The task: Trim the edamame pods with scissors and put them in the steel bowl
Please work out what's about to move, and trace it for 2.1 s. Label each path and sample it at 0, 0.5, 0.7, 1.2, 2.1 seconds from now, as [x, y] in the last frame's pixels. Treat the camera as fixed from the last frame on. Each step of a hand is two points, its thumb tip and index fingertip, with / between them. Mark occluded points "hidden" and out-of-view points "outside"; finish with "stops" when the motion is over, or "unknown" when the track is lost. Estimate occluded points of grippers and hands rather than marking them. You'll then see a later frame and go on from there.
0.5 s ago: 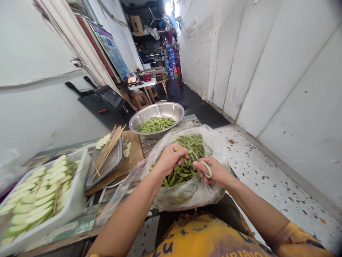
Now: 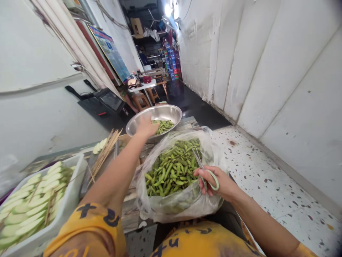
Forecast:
scissors with pale green handles: [204, 170] [205, 167] [201, 166] [195, 169] [192, 171]
green edamame pod: hidden hidden [185, 149] [184, 155] [179, 158]
left hand: [160, 122]/[152, 115] [191, 148]/[190, 149] [187, 152]/[187, 150] [183, 158]/[182, 158] [183, 154]/[180, 152]
right hand: [197, 169]/[196, 177] [198, 164]/[196, 171] [192, 166]/[194, 173] [186, 169]/[190, 177] [183, 174]/[190, 180]

